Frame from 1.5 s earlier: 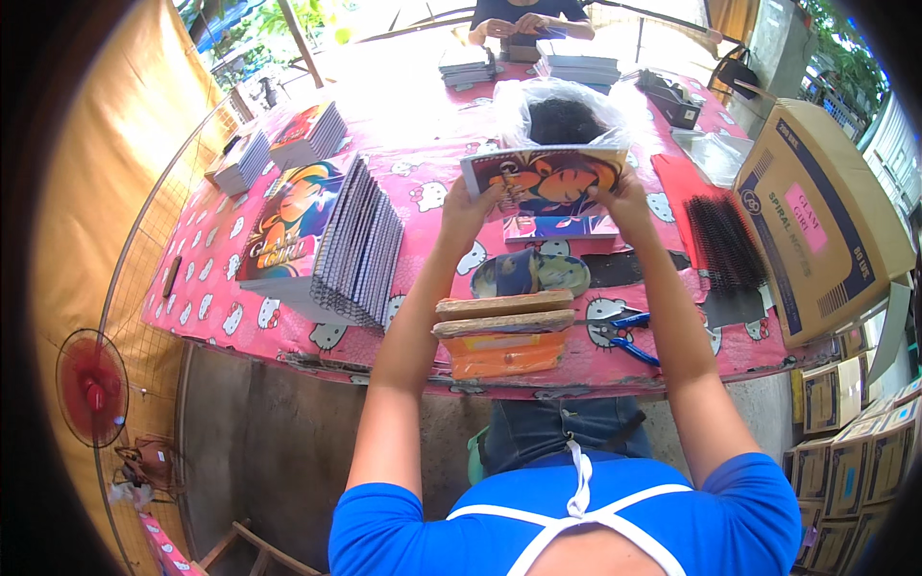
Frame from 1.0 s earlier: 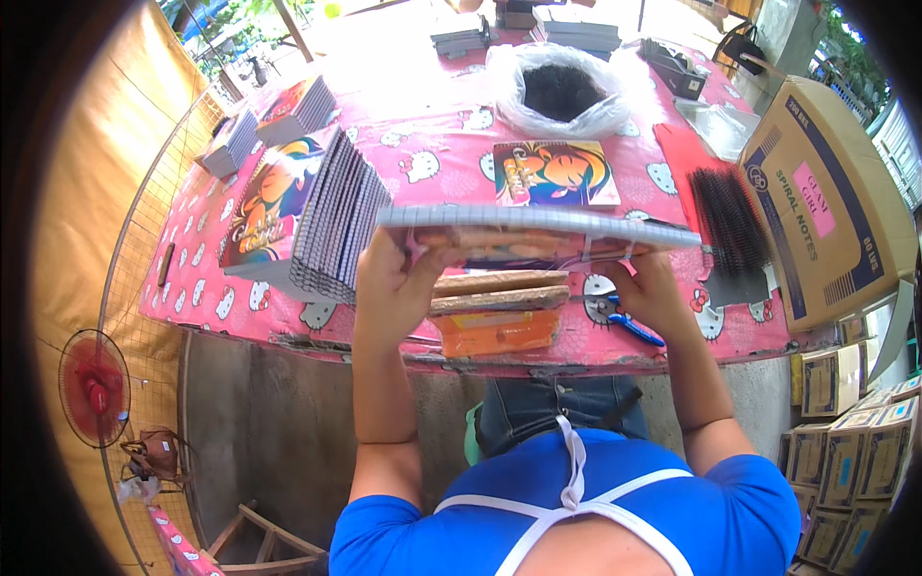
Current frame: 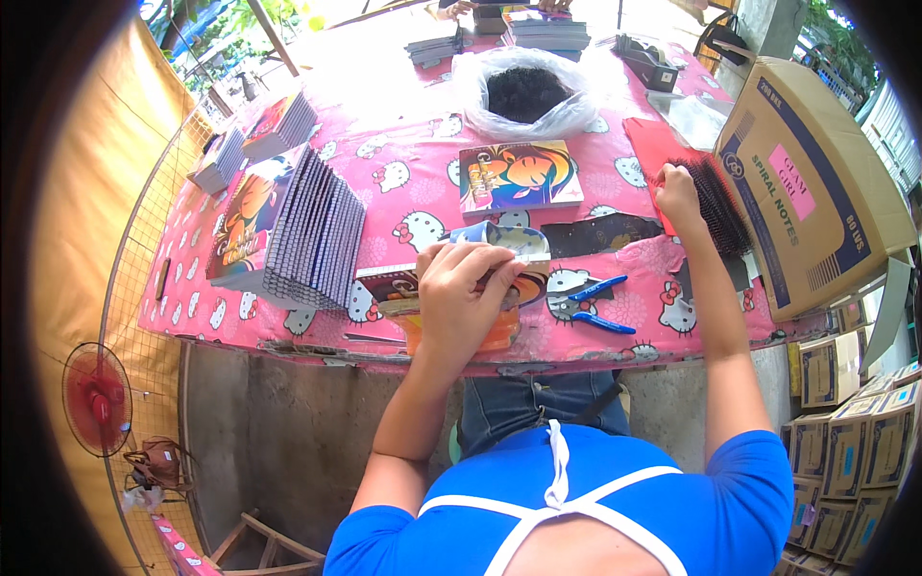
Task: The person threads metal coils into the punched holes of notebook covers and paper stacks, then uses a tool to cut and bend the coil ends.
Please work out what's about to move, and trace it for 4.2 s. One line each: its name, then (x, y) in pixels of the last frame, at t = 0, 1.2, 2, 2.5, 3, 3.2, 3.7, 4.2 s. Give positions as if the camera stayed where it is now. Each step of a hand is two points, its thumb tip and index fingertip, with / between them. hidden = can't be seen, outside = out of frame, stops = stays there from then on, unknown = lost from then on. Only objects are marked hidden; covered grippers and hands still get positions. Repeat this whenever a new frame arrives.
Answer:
Glam Girl notebook: (452, 284) (456, 288) (451, 289) (461, 288) (468, 291) (460, 290) (457, 283) (394, 281)
blue slide sandal: (497, 242) (497, 242) (647, 209) (574, 218) (511, 219) (526, 195) (487, 193) (468, 245)
black spiral coil: hidden (598, 269) (591, 278) (559, 276) (543, 270) (520, 268) (476, 267) (398, 273)
left hand: (517, 265)/(506, 254) (520, 279)/(506, 266) (532, 289)/(498, 278) (473, 288)/(444, 268) (445, 288)/(413, 269) (433, 284)/(399, 268) (406, 286)/(374, 259) (367, 293)/(334, 296)
right hand: (663, 186)/(664, 178) (563, 269)/(564, 252) (576, 238)/(560, 220) (548, 251)/(525, 223) (502, 246)/(475, 216) (491, 254)/(469, 229) (466, 254)/(440, 221) (579, 303)/(576, 254)

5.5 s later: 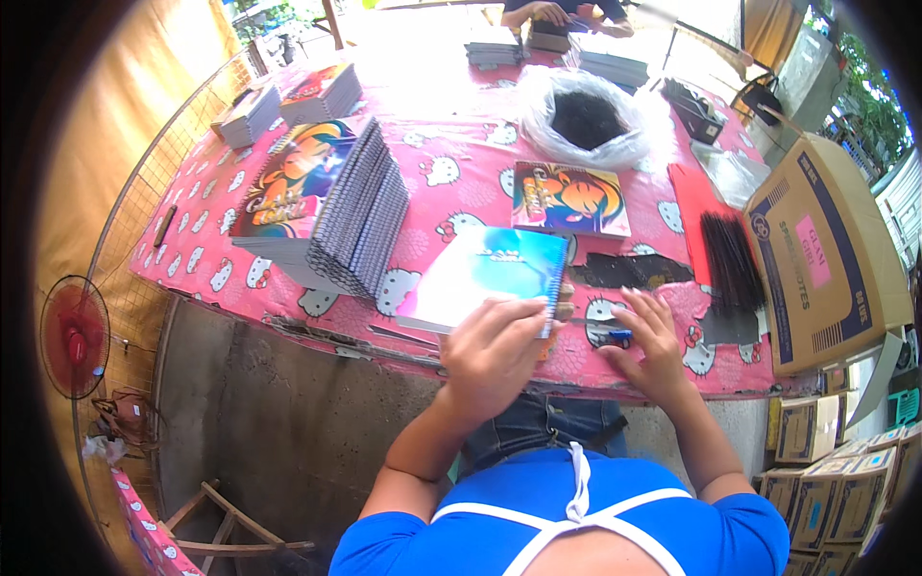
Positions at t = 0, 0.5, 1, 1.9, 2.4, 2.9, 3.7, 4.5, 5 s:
Glam Girl notebook: (487, 279) (291, 143) (300, 173) stops
Glam Girl notebook: (569, 199) (569, 199) (569, 199) (569, 199) (569, 199) (569, 199) (586, 195) (534, 252) (507, 274)
black spiral coil: (556, 285) (347, 155) (341, 176) stops
left hand: (546, 327)/(543, 316) (189, 253)/(208, 221) (190, 259)/(199, 257) (493, 265)/(474, 232) (489, 263)/(472, 235) (482, 264)/(471, 240) (457, 250)/(457, 230) (460, 299)/(460, 263) (437, 282)/(409, 248)
right hand: (603, 349)/(613, 307) (362, 93)/(384, 69) (414, 144)/(410, 116) (525, 220)/(516, 217) (520, 225)/(522, 224) (520, 226)/(520, 220) (529, 196)/(525, 175) (600, 283)/(619, 246) (580, 306)/(581, 275)

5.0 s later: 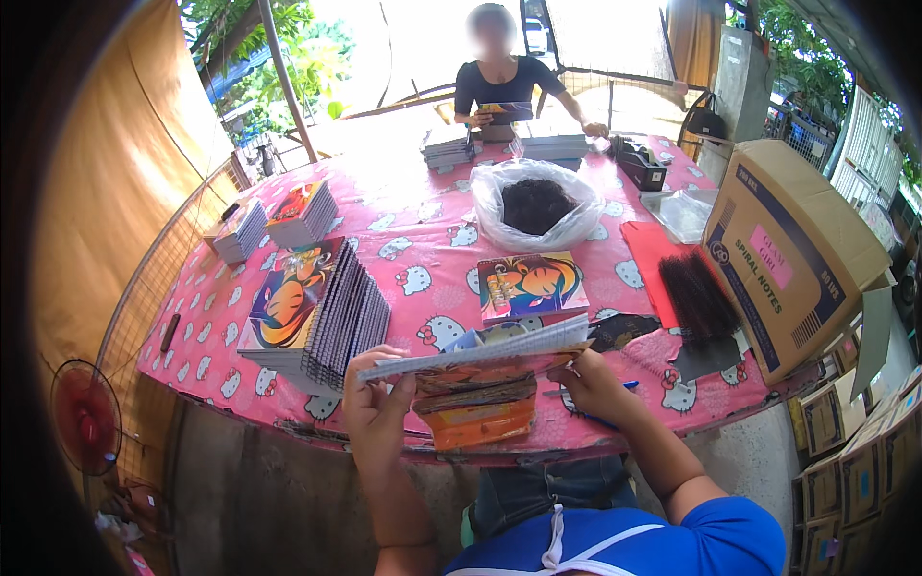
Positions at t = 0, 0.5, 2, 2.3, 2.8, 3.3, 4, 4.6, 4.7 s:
Glam Girl notebook: (475, 364) (469, 387) (474, 387) (477, 382) (486, 382) (490, 384) (501, 379) (490, 377) (491, 376)
blue slide sandal: (494, 336) (494, 336) (494, 336) (494, 336) (485, 342) (581, 323) (511, 320) (507, 319) (470, 322)
black spiral coil: hidden hidden (579, 370) (576, 369) (586, 382) (586, 382) (559, 364) (519, 361) (515, 359)
left hand: (414, 380)/(388, 356) (408, 380)/(384, 354) (535, 384)/(526, 367) (540, 385)/(529, 369) (546, 383)/(520, 355) (547, 389)/(519, 378) (490, 381)/(457, 366) (458, 376)/(419, 356) (446, 375)/(410, 354)
right hand: (550, 379)/(545, 352) (537, 421)/(544, 361) (559, 374)/(559, 361) (550, 376)/(556, 364) (519, 357)/(510, 339) (577, 349)/(570, 317) (538, 345)/(518, 320) (508, 344)/(492, 323) (498, 341)/(484, 319)

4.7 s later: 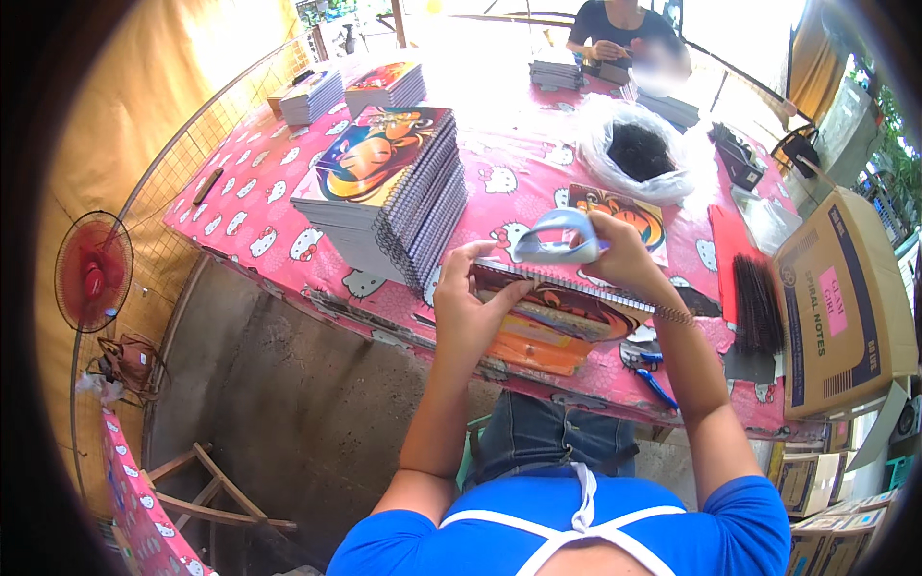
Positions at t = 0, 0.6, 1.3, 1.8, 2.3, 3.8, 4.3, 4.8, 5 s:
Glam Girl notebook: (559, 301) (563, 305) (526, 287) (523, 278) (370, 155) stops
blue slide sandal: (558, 239) (580, 273) stops
blue-handled cutting pliers: (645, 370) (645, 370) (621, 380) (596, 375) (659, 358) stops
black spiral coil: (591, 291) (574, 294) (590, 305) (575, 289) (419, 163) stops
left hand: (524, 284)/(491, 250) (505, 283)/(487, 257) (574, 353)/(575, 341) (541, 310)/(536, 318) (292, 165)/(286, 178) (496, 278)/(485, 255) stops
right hand: (580, 267)/(573, 240) (602, 299)/(607, 269) (617, 395)/(630, 356) (614, 384)/(603, 368) (656, 300)/(666, 283) (576, 238)/(572, 234) (578, 241)/(579, 238) (583, 226)/(587, 227) (585, 235)/(581, 218)

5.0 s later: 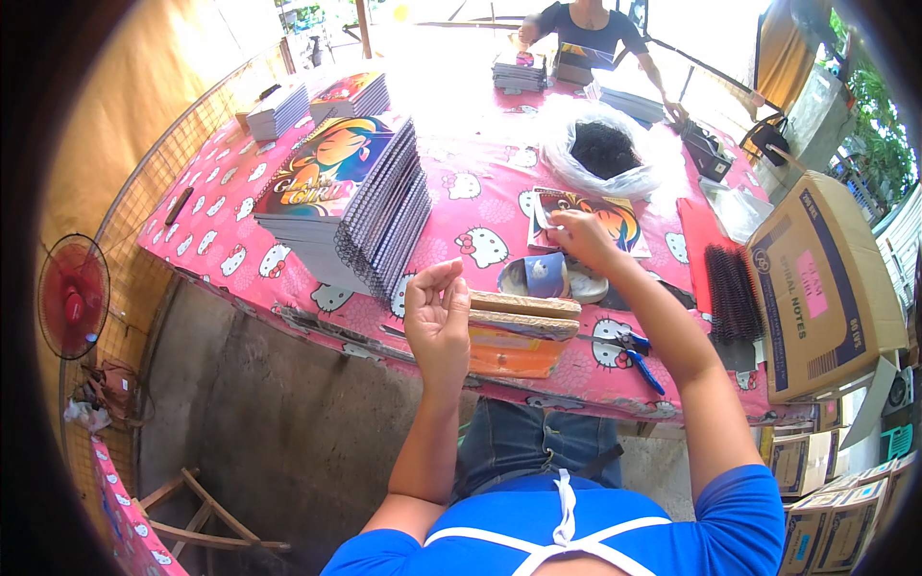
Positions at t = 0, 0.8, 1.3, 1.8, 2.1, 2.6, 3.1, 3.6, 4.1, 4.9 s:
Glam Girl notebook: (591, 222) (608, 294) (514, 307) (525, 311) (542, 313) (531, 309) (523, 308) stops
blue slide sandal: (552, 278) (552, 278) (552, 278) (552, 278) (552, 278) (552, 278) (552, 278) (552, 278) (552, 278) (635, 246)
black spiral coil: hidden hidden hidden hidden hidden (667, 323) (645, 321) (649, 317) (651, 320) (624, 317)
left hand: (460, 285)/(448, 268) (522, 281)/(525, 254) (454, 299)/(410, 263) (446, 272)/(451, 273) (542, 316)/(488, 261) (589, 322)/(585, 306) (589, 317)/(581, 304) (583, 315)/(574, 295) (579, 317)/(573, 302) (589, 325)/(558, 299)
right hand: (550, 236)/(546, 219) (649, 323)/(661, 299) (557, 360)/(591, 306) (709, 273)/(725, 272) (713, 264)/(726, 259) (629, 313)/(629, 291) (616, 316)/(608, 307) (625, 316)/(616, 293) (616, 316)/(621, 300) (614, 279)/(608, 258)

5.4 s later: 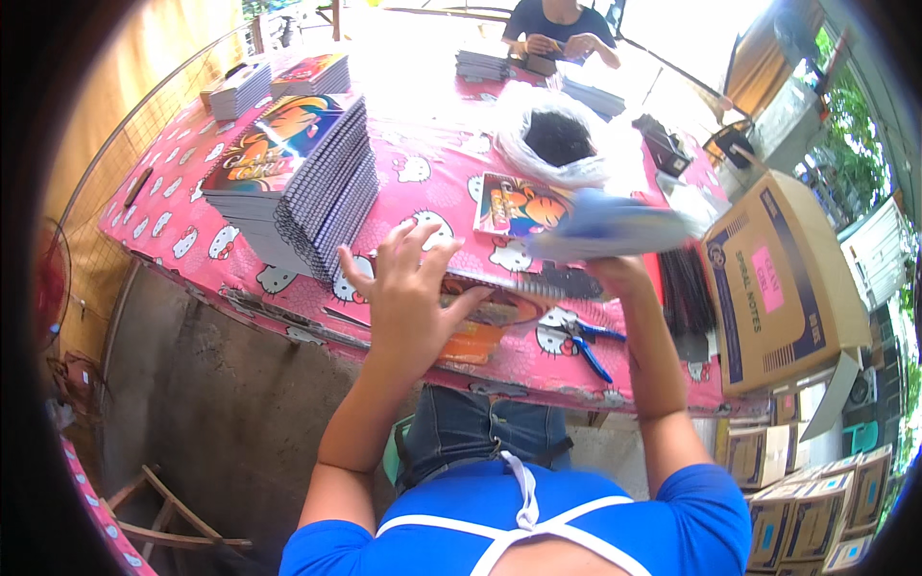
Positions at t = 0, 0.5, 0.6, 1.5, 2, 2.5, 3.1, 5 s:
Glam Girl notebook: (468, 292) (475, 295) (479, 293) (473, 287) (475, 283) (381, 268) (437, 276) (277, 151)
blue slide sandal: (612, 229) (581, 246) (532, 245) (509, 223) (450, 238) (471, 265) stops
blue-handled cutting pliers: (583, 341) (583, 341) (583, 341) (583, 341) (583, 341) (576, 334) (522, 363) (559, 340)
black spiral coil: (555, 292) (550, 286) (550, 286) (511, 275) (496, 269) (398, 276) (498, 296) (321, 156)
left hand: (482, 289)/(456, 257) (472, 288)/(443, 270) (473, 288)/(444, 269) (425, 273)/(396, 247) (395, 276)/(384, 248) (351, 349)/(291, 363) (480, 344)/(481, 334) (167, 200)/(182, 197)
right hand: (559, 271)/(551, 239) (547, 280)/(541, 249) (543, 275)/(539, 247) (493, 261)/(473, 230) (478, 264)/(470, 236) (574, 351)/(587, 312) (523, 388)/(531, 344) (374, 126)/(379, 100)

